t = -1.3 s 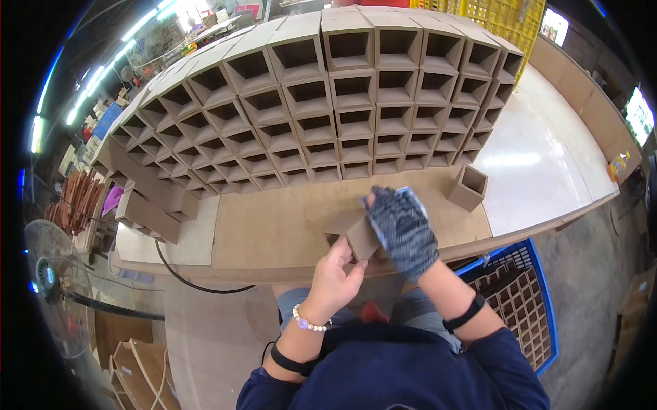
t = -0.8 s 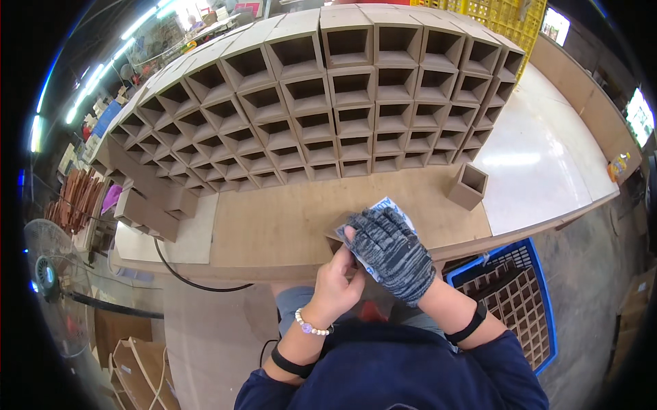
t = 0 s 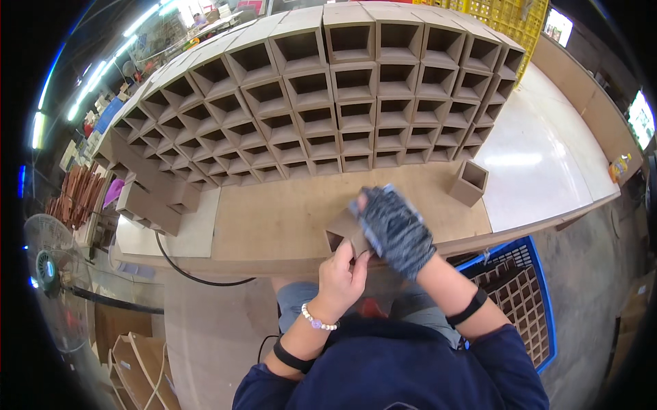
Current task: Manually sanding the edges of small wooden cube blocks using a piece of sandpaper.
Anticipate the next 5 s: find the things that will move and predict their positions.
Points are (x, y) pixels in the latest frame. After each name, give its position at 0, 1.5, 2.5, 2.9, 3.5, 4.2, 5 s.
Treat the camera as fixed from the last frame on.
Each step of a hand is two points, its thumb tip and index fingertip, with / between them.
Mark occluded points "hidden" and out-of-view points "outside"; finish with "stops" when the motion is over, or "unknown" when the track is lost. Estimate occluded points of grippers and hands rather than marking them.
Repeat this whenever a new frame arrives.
hollow wooden cube block: (347, 234) (354, 236) (355, 243) (367, 261) (374, 261) (366, 258) (355, 243)
piece of sandpaper: (382, 215) (394, 247) (415, 215) (397, 213) (415, 222) stops
left hand: (367, 256)/(360, 247) (373, 263)/(372, 247) (351, 258)/(352, 241) (356, 292)/(363, 277) (343, 247)/(368, 243) (368, 268)/(369, 252) (362, 273)/(356, 255)
right hand: (367, 227)/(358, 203) (386, 256)/(374, 238) (420, 229)/(412, 189) (395, 234)/(376, 211) (417, 234)/(404, 195) (406, 240)/(401, 208) (392, 234)/(382, 205)

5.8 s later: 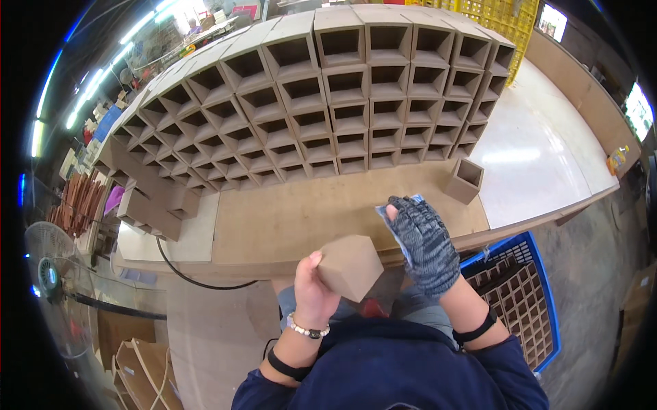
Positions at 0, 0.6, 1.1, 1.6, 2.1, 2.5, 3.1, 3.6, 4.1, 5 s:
hollow wooden cube block: (350, 266) (339, 257) (352, 258) (339, 259) (345, 261) (343, 264) (349, 248) (346, 263) (350, 266) (341, 250)
piece of sandpaper: (400, 225) (376, 246) (387, 238) (377, 250) (382, 231) (379, 232) (411, 220) (382, 236) (392, 231) (396, 231)
left hand: (312, 253)/(339, 242) (325, 263)/(343, 245) (345, 278)/(348, 243) (343, 280)/(344, 254) (333, 279)/(334, 246) (304, 265)/(334, 245) (316, 262)/(332, 241) (335, 273)/(338, 247) (331, 277)/(336, 248) (338, 265)/(338, 242)
right hand: (391, 237)/(380, 215) (374, 268)/(354, 246) (390, 254)/(373, 220) (375, 266)/(357, 241) (377, 250)/(362, 224) (381, 250)/(362, 224) (413, 244)/(405, 201) (375, 252)/(365, 227) (385, 241)/(376, 217) (401, 243)/(386, 208)

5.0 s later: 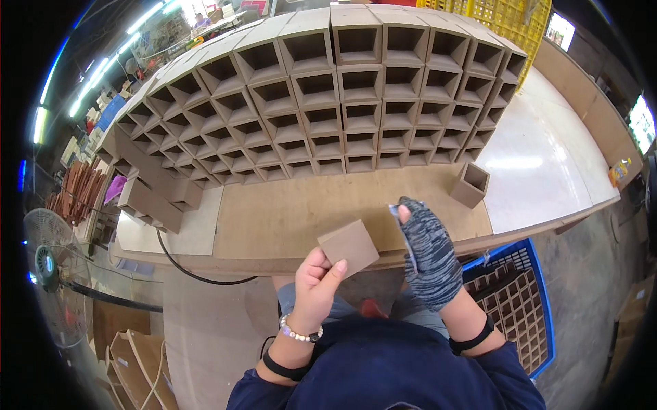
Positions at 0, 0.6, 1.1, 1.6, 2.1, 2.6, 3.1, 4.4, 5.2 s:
hollow wooden cube block: (348, 248) (349, 248) (358, 253) (348, 249) (352, 246) (345, 267) (346, 261) (398, 179) (404, 222)
piece of sandpaper: (404, 232) (391, 238) (399, 228) (392, 233) (416, 217) (384, 247) (417, 217) (446, 239) (468, 216)
left hand: (344, 263)/(346, 240) (363, 268)/(366, 250) (363, 274)/(365, 255) (361, 273)/(361, 264) (341, 276)/(345, 257) (316, 246)/(335, 240) (307, 250)/(333, 239) (398, 204)/(394, 199) (402, 246)/(408, 240)
right hand: (408, 244)/(396, 208) (378, 251)/(368, 228) (377, 245)/(368, 222) (380, 248)/(369, 225) (421, 227)/(408, 199) (378, 271)/(359, 246) (410, 227)/(403, 204) (448, 253)/(448, 222) (454, 242)/(452, 214)

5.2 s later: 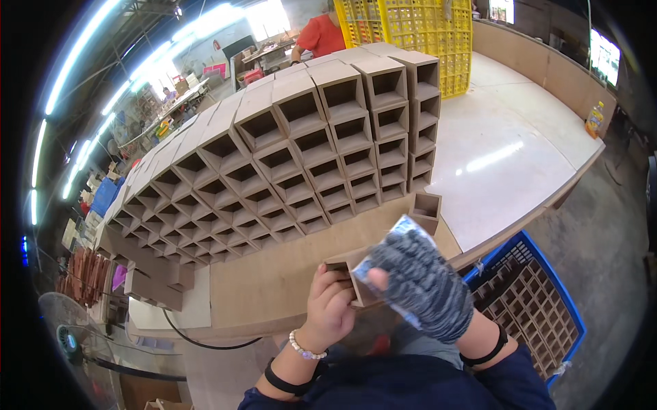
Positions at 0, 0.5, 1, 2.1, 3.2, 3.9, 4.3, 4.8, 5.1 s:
hollow wooden cube block: (349, 275) (339, 283) (349, 246) (412, 211) stops
hollow wooden cube block: (183, 277) (183, 277) (183, 277) (183, 277) (289, 290) (312, 290) (310, 288) (318, 291) (309, 284)
piece of sandpaper: (394, 261) (378, 276) (436, 245) (390, 269) (306, 290) (346, 272) (333, 282) (348, 267) (331, 291)
left hand: (356, 296)/(357, 289) (344, 306)/(349, 301) (354, 264)/(352, 260) (166, 287)/(162, 284) (304, 308)/(297, 309) (332, 309)/(325, 311) stops
right hand: (390, 287)/(369, 267) (372, 293)/(354, 269) (447, 263)/(438, 239) (394, 280)/(398, 252) (315, 308)/(292, 288) (332, 278)/(326, 260) (326, 298)/(312, 275) (338, 279)/(334, 266) (325, 296)/(312, 279)

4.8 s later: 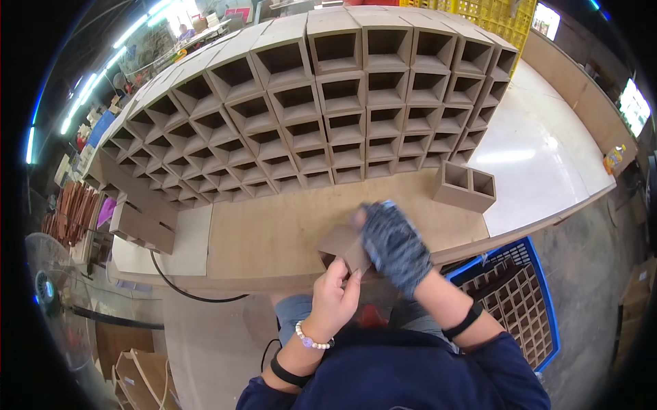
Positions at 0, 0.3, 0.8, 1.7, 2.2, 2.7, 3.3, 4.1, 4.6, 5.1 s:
hollow wooden cube block: (343, 249) (334, 240) (352, 250) (339, 240) (347, 250) (357, 253) (352, 264) (358, 276) (338, 254) (359, 249)
piece of sandpaper: (382, 228) (363, 250) (393, 222) (363, 254) (389, 233) (409, 226) (398, 233) (407, 231) (376, 242) (405, 222)
left hand: (359, 270)/(353, 273) (359, 271)/(351, 275) (360, 279)/(359, 275) (363, 276)/(360, 269) (366, 277)/(359, 273) (368, 279)/(362, 278) (340, 267)/(350, 260) (346, 278)/(354, 272) (361, 277)/(357, 256) (371, 280)/(366, 261)
right hand: (369, 238)/(365, 223) (354, 256)/(343, 235) (373, 237)/(365, 216) (353, 275)/(332, 253) (370, 247)/(361, 226) (392, 234)/(386, 214) (392, 241)/(383, 221) (397, 241)/(385, 220) (369, 253)/(358, 229) (385, 233)/(377, 214)

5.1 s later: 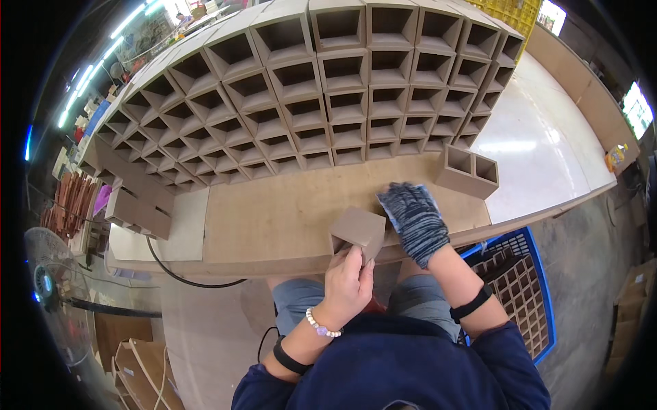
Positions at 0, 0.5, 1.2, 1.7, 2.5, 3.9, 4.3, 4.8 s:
hollow wooden cube block: (357, 234) (357, 237) (361, 240) (358, 237) (342, 241) (345, 238) (347, 241) (355, 240)
piece of sandpaper: (404, 207) (404, 209) (414, 216) (421, 208) (376, 214) (395, 220) (399, 221) (399, 233)
left hand: (369, 266)/(364, 246) (369, 267)/(365, 250) (371, 269)/(370, 252) (369, 269)/(366, 257) (357, 261)/(357, 245) (364, 264)/(358, 256) (366, 265)/(361, 261) (375, 266)/(375, 251)
right hand: (384, 217)/(376, 198) (383, 224)/(375, 202) (391, 228)/(382, 212) (399, 215)/(394, 197) (373, 243)/(358, 212) (374, 236)/(364, 214) (379, 234)/(370, 208) (383, 243)/(374, 219)

